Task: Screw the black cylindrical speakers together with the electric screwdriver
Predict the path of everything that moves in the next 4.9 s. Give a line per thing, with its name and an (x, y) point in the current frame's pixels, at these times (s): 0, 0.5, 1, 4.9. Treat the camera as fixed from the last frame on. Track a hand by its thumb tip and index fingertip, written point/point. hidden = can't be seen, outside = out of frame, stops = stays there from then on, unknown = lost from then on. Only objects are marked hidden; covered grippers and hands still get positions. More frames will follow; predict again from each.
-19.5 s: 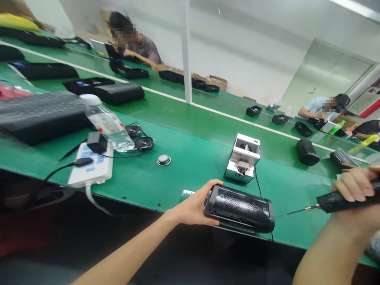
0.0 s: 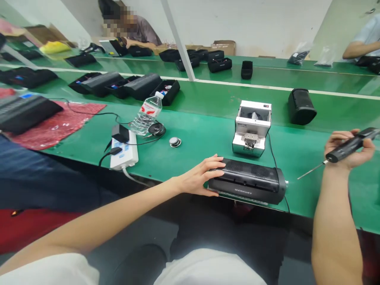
left hand: (218, 194)/(223, 175) (226, 203)/(225, 159) (228, 206)/(225, 156) unknown

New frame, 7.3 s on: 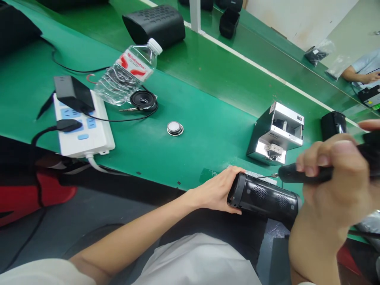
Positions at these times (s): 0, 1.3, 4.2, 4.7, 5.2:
black electric screwdriver: (325, 170) (364, 157) outside outside outside
left hand: (242, 216)/(247, 175) (240, 213)/(246, 176) (239, 212)/(245, 173) (238, 211)/(244, 173) (236, 210)/(244, 174)
right hand: (327, 146)/(354, 130) outside (359, 115)/outside unknown

